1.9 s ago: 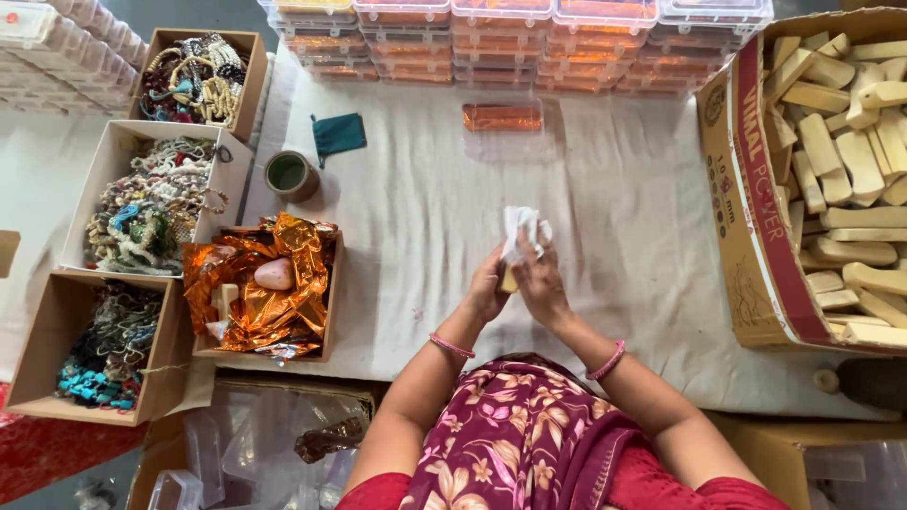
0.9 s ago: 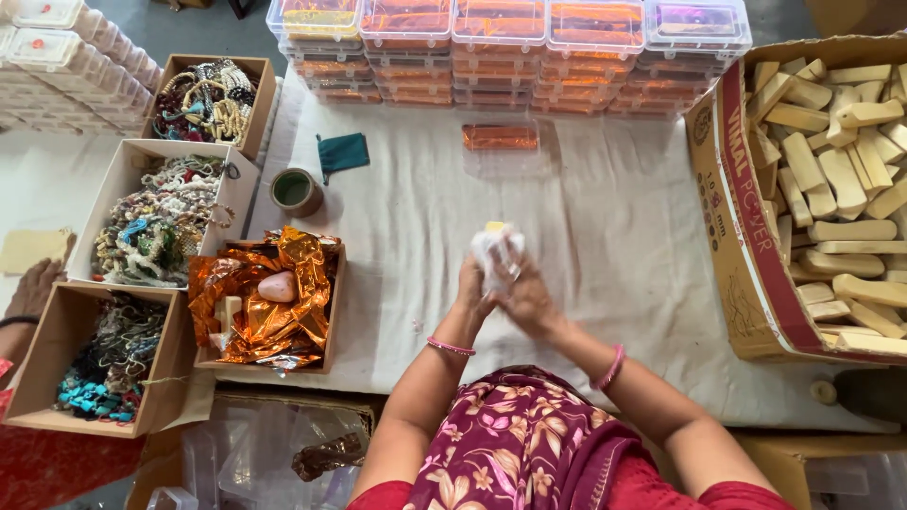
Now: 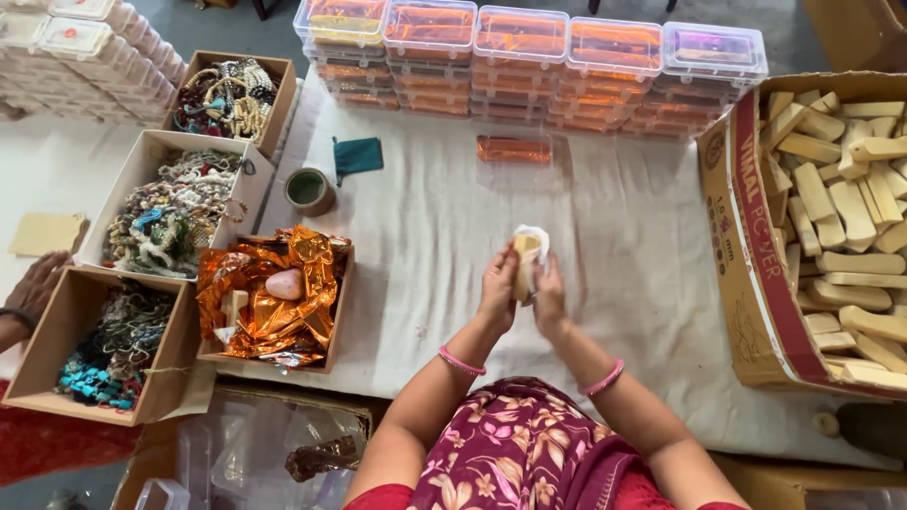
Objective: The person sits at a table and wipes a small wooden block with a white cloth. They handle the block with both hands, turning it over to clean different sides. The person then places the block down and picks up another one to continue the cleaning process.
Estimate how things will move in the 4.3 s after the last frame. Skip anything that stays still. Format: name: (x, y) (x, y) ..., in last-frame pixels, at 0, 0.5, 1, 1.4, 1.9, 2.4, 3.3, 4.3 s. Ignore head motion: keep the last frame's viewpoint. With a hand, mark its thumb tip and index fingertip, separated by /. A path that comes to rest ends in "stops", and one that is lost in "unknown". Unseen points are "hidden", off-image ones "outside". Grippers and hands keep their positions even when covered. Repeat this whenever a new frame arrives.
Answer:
white cloth: (534, 239) (520, 237) (518, 245) (520, 230) (536, 246) (492, 281) (514, 268) (511, 255)
pale wooden block: (524, 265) (508, 267) (508, 268) (503, 279) (515, 280) (513, 265) (489, 288) (493, 281)
left hand: (519, 254)/(524, 238) (504, 251)/(517, 240) (503, 255)/(491, 245) (495, 250)/(509, 245) (528, 289)/(515, 255) (485, 297)/(470, 253) (504, 299)/(468, 255) (506, 297)/(477, 250)
right hand: (539, 260)/(537, 244) (508, 264)/(523, 232) (517, 253)/(517, 245) (506, 252)/(520, 219) (536, 257)/(540, 237) (485, 316)/(480, 286) (496, 290)/(496, 269) (495, 280)/(507, 250)

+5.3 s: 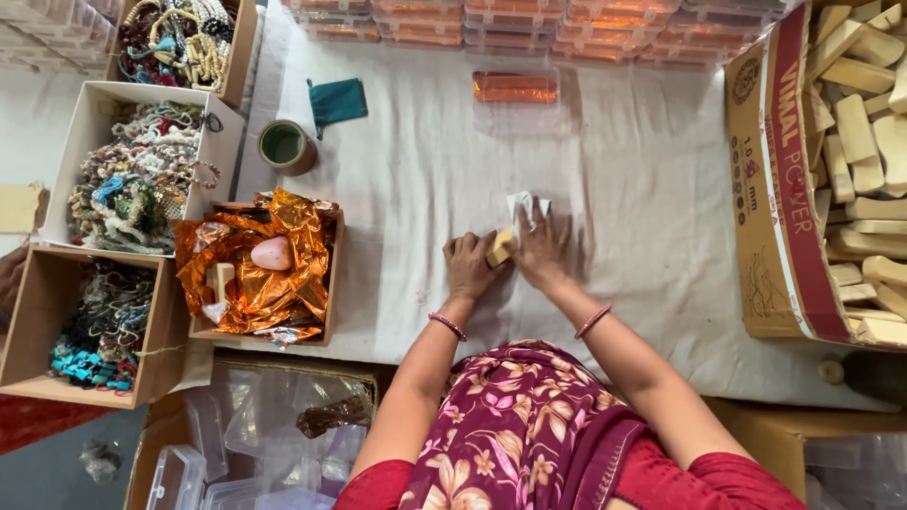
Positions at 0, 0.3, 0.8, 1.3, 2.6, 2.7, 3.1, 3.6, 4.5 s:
white cloth: (526, 211) (512, 215) (501, 234) (508, 219) (510, 203) (497, 219) (495, 224) (494, 224) (496, 233)
left hand: (509, 263)/(494, 235) (501, 262)/(491, 237) (488, 255)/(483, 239) (499, 265)/(485, 239) (485, 229)/(501, 242) stops
right hand: (501, 242)/(521, 203) (500, 249)/(509, 211) (481, 271)/(488, 232) (496, 252)/(508, 216) (496, 230)/(508, 196) (487, 256)/(491, 218) (478, 266)/(485, 222) (493, 258)/(493, 222) (481, 269)/(487, 227)

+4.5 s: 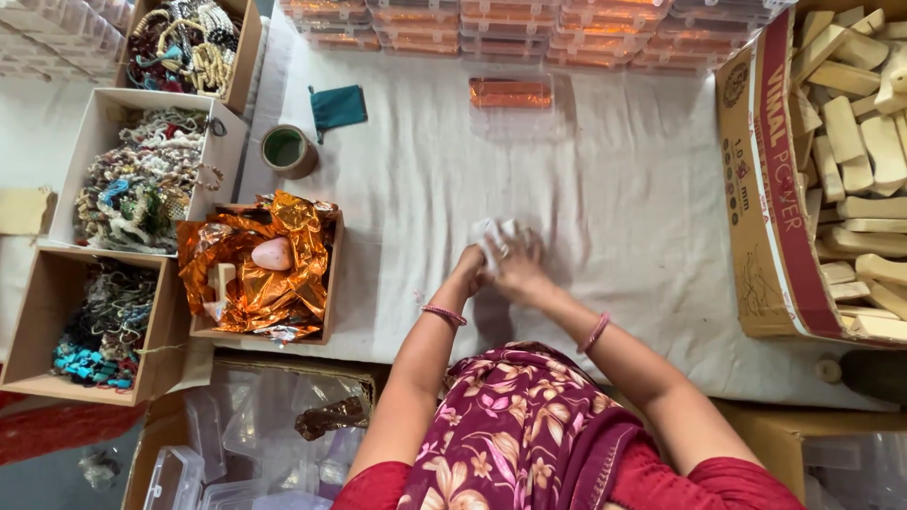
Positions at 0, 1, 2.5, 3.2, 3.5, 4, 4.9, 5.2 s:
white cloth: (496, 237) (500, 235) (498, 248) (523, 219) (541, 209) (543, 184) (537, 171) (558, 178)
pale wooden block: hidden hidden (521, 236) (528, 235) (530, 234) (530, 210) stops
left hand: (490, 236)/(502, 248) (494, 235)/(508, 238) (490, 263)/(472, 221) (519, 260)/(513, 225) (535, 252)/(523, 218) (533, 234)/(525, 191) (542, 216)/(524, 175) (523, 210)/(540, 192)
right hand: (481, 272)/(488, 231) (486, 268)/(492, 230) (482, 291)/(479, 249) (522, 239)/(520, 218) (540, 226)/(542, 203) (543, 200)/(546, 176) (557, 210)/(534, 194) (535, 216)/(541, 181)

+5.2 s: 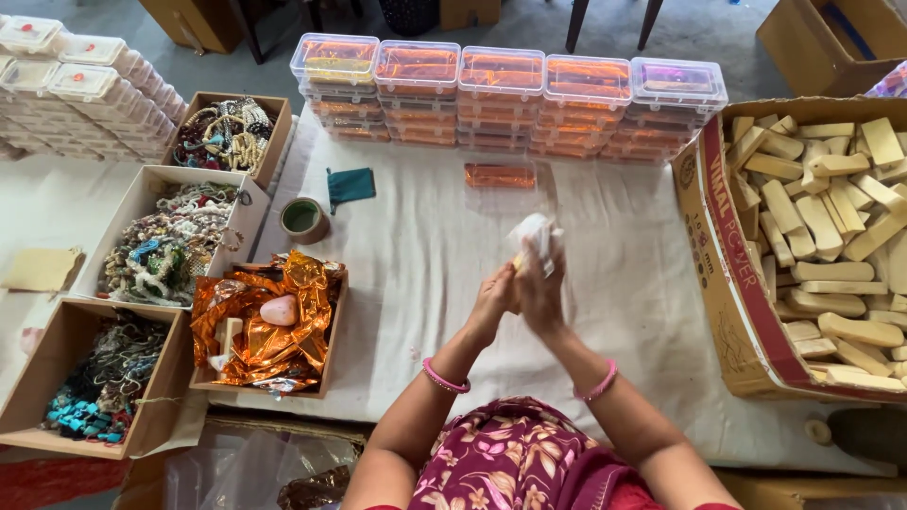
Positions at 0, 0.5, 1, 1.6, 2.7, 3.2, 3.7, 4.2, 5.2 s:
white cloth: (534, 237) (515, 247) (509, 241) (502, 260) (514, 259) (494, 289) (515, 278) (524, 246) (516, 266)
pale wooden block: (519, 265) (525, 275) (507, 300) (520, 275) (496, 250) (494, 264) (496, 296) (503, 301) (518, 302)
left hand: (507, 267)/(522, 254) (518, 271)/(530, 265) (509, 287)/(517, 265) (517, 277)/(520, 266) (490, 260)/(505, 253) (475, 269)/(495, 261) (498, 283)/(476, 274) (499, 283)/(508, 268) (512, 310)/(523, 281)
right hand: (516, 268)/(520, 239) (539, 240)/(531, 240) (490, 275)/(492, 241) (521, 253)/(514, 253) (497, 289)/(510, 261) (497, 302)/(492, 281) (506, 286)/(509, 283) (502, 274)/(514, 243) (523, 267)/(522, 258)

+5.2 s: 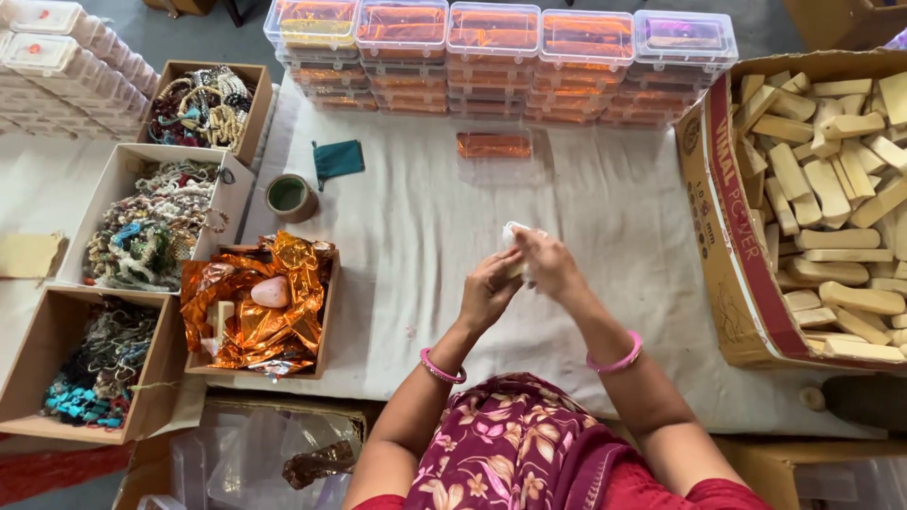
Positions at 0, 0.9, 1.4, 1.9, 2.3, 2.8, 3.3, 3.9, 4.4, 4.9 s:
white cloth: (513, 234) (522, 221) (498, 257) (485, 266) (470, 275) (477, 276) (527, 238) (503, 247) (497, 210) (507, 209)
pale wooden block: (516, 271) (520, 276) (495, 242) (486, 245) (478, 247) (477, 245) (530, 262) (520, 263) (489, 269) (495, 272)
left hand: (509, 279)/(521, 250) (510, 250)/(525, 245) (482, 245)/(502, 241) (469, 254)/(494, 246) (458, 250)/(485, 244) (458, 242)/(474, 227) (545, 263)/(539, 247) (530, 273)/(523, 255) (479, 238)/(494, 223) (491, 241)/(507, 225)
right hand: (521, 235)/(520, 225) (520, 229)/(524, 217) (495, 290)/(495, 270) (477, 307)/(477, 268) (457, 319)/(463, 279) (476, 313)/(475, 284) (551, 238)/(542, 231) (520, 221)/(492, 238) (478, 244)/(492, 205) (488, 231)/(494, 205)

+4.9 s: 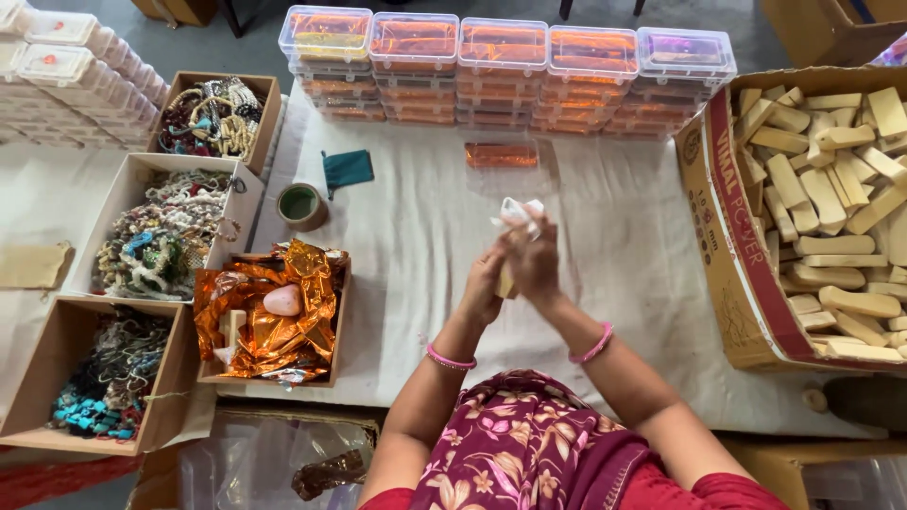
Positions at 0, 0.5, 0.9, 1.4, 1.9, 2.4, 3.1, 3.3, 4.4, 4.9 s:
white cloth: (519, 217) (514, 226) (497, 242) (498, 258) (512, 235) (494, 244) (515, 241) (496, 266) (519, 268) (509, 275)
pale wooden block: (506, 279) (502, 250) (498, 228) (484, 244) (497, 238) (511, 233) (510, 286) (531, 256) (501, 265) (505, 254)
pale wooden block: hidden hidden hidden hidden hidden hidden hidden hidden (507, 285) (525, 276)
left hand: (502, 248)/(517, 233) (485, 248)/(509, 235) (482, 239)/(498, 228) (481, 242)/(471, 225) (496, 253)/(516, 248) (491, 250)/(515, 249) (503, 267)/(524, 267) (505, 267)/(519, 261) (497, 294)/(482, 256) (494, 293)/(495, 266)
right hand: (501, 239)/(506, 214) (488, 271)/(490, 239) (490, 278)/(501, 246) (498, 264)/(502, 238) (497, 274)/(515, 244) (486, 285)/(497, 247) (532, 237)/(521, 228) (503, 277)/(498, 262) (531, 280)/(523, 272) (513, 299)/(501, 288)

